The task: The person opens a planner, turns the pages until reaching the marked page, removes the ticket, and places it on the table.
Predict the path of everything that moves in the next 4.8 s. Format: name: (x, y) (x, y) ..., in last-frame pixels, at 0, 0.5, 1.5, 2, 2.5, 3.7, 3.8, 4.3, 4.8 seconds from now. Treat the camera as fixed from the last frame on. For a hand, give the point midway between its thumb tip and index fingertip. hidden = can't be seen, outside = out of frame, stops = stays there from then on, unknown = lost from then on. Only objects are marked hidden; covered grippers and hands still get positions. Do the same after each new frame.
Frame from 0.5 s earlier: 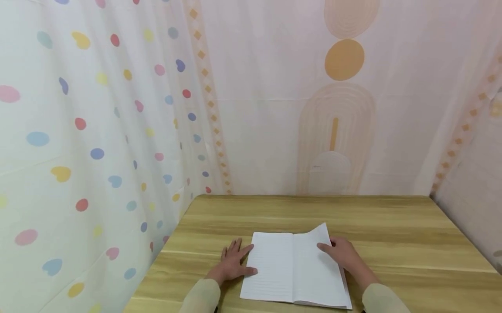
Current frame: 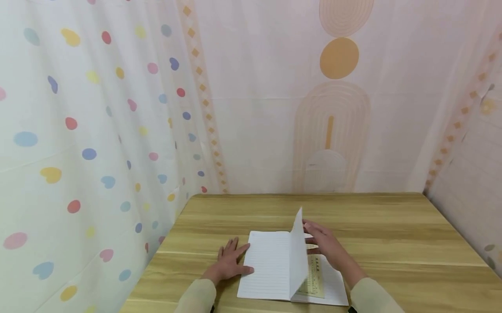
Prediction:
pale yellow paper ticket: (313, 276) (313, 276) (307, 267) (309, 265) (311, 265) (358, 261) (362, 262) (364, 262) (367, 258)
left hand: (240, 255) (235, 242) unknown
right hand: (291, 223) (264, 266) (291, 247) (308, 243) (306, 247) (352, 238) (357, 239) (357, 237) (326, 239)

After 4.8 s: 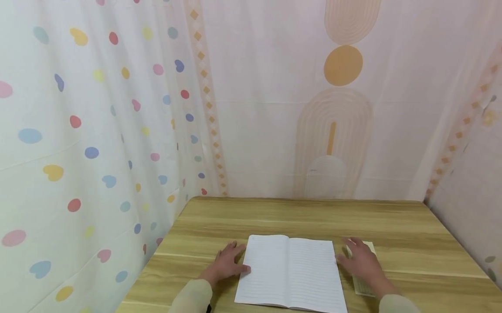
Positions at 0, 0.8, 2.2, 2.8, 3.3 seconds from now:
left hand: (237, 255) (237, 249) (238, 249) (243, 246) (243, 240)
right hand: (326, 245) (312, 262) stops

